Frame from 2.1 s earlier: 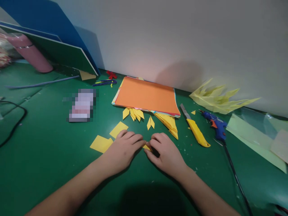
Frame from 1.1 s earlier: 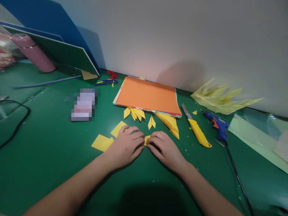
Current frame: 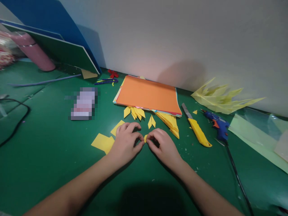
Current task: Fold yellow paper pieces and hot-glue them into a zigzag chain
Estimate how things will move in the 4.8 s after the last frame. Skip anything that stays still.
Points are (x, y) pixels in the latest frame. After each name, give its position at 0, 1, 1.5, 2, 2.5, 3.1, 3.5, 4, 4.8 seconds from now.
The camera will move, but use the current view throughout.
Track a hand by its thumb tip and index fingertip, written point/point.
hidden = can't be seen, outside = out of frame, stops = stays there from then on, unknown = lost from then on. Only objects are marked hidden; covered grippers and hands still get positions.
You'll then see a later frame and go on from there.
small folded yellow paper diamond: (146, 139) (146, 142) (148, 142) (147, 144) (148, 146) (148, 145) stops
left hand: (142, 141)/(142, 142) (143, 143)/(143, 145) (145, 139)/(144, 142) (148, 139)/(143, 140) (150, 142)/(145, 144) (151, 144)/(146, 143) (149, 144)/(144, 143) (148, 142)/(144, 143) (147, 144)/(145, 144)

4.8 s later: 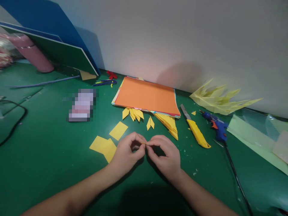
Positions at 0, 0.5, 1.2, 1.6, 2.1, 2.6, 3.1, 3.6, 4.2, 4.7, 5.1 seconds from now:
left hand: (145, 146)/(143, 146) (145, 147)/(146, 148) (148, 145)/(145, 146) (147, 141)/(146, 143) (146, 141)/(145, 146) (146, 143)/(147, 146) (147, 143)/(146, 144) (147, 143)/(145, 146) (150, 144)/(145, 144) (150, 143)/(145, 145) (147, 139)/(141, 141)
right hand: (149, 144)/(146, 147) (149, 144)/(148, 148) (150, 148)/(144, 147) (149, 148)/(142, 144) (148, 149)/(143, 149) (149, 144)/(150, 145) (149, 145)/(151, 147) (149, 146)/(150, 150) (150, 145)/(151, 148) (149, 146)/(152, 147) (149, 143)/(151, 141)

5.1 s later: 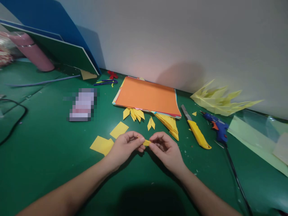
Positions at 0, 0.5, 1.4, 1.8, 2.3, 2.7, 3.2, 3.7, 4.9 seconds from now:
small folded yellow paper diamond: (147, 143) (149, 146) (147, 141) (148, 139) (148, 140) (146, 144) (150, 143) (152, 143) (152, 146)
left hand: (148, 139)/(142, 141) (151, 149)/(147, 149) (146, 146)/(141, 147) (146, 144)/(143, 141) (146, 144)/(140, 143) (144, 145)/(142, 145) (147, 147)/(145, 147) (145, 145)/(144, 144) (148, 146)/(140, 138)
right hand: (150, 144)/(152, 141) (153, 141)/(153, 142) (147, 146)/(144, 150) (148, 144)/(145, 148) (147, 145)/(143, 149) (146, 146)/(148, 146) (148, 145)/(153, 140) (148, 145)/(150, 142) (148, 147)/(152, 148)

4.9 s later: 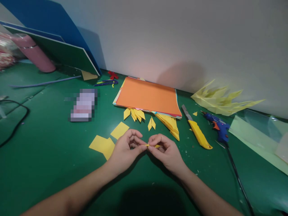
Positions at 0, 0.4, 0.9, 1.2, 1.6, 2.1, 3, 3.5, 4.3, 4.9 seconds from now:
small folded yellow paper diamond: (153, 146) (153, 146) (150, 143) (149, 142) (148, 143) (148, 142) (147, 147) (151, 143) stops
left hand: (149, 146)/(140, 138) (150, 147)/(143, 141) (148, 143)/(145, 138) (145, 144)/(145, 140) (144, 144)/(144, 148) (148, 144)/(144, 148) (144, 149)/(142, 153) (148, 146)/(146, 150) (151, 148)/(145, 150) (146, 146)/(144, 145)
right hand: (149, 147)/(152, 148) (148, 147)/(150, 147) (150, 143)/(152, 140) (149, 143)/(153, 141) (149, 143)/(154, 142) (149, 144)/(150, 141) (149, 147)/(156, 142) (152, 143)/(159, 140) (152, 144)/(158, 140) (153, 142)/(159, 138)

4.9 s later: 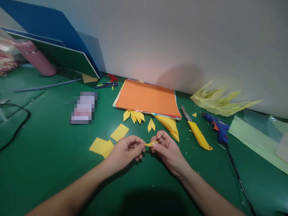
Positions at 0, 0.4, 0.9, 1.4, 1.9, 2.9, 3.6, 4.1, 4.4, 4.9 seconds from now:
small folded yellow paper diamond: (150, 145) (150, 147) (150, 150) (156, 130) (156, 129) (155, 125) stops
yellow paper rectangle: (120, 133) (120, 133) (120, 133) (120, 133) (119, 127) (135, 139) (141, 137) (142, 144) (143, 141) (147, 142)
left hand: (146, 147)/(144, 147) (146, 150)/(140, 151) (146, 152)/(141, 153) (136, 140)/(139, 140) (133, 138)/(137, 139) (131, 140)/(140, 136) (139, 142)/(139, 137) (143, 139)/(140, 141) (141, 140)/(142, 143) (144, 146)/(145, 145)
right hand: (152, 143)/(159, 140) (151, 147)/(157, 141) (152, 149)/(156, 142) (162, 133)/(155, 132) (152, 128)/(148, 125) (144, 147)/(133, 141) (144, 143)/(143, 135) (144, 148)/(141, 146) (148, 143)/(147, 145) (147, 143)/(150, 144)

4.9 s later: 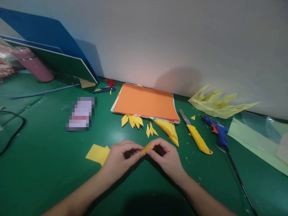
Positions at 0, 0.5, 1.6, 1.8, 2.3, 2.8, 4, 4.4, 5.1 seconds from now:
left hand: (143, 152)/(145, 152) (145, 156)/(145, 155) (143, 154)/(145, 157) (142, 154)/(144, 157) (142, 153)/(140, 153) (142, 153)/(139, 155) (142, 151)/(148, 152) (143, 151)/(149, 149) (141, 151)/(147, 145)
right hand: (146, 149)/(150, 150) (147, 149)/(150, 150) (145, 150)/(147, 152) (144, 150)/(147, 152) (144, 151)/(147, 153) (145, 149)/(148, 152) (144, 149)/(149, 158) (142, 151)/(146, 161) (142, 152)/(147, 162)

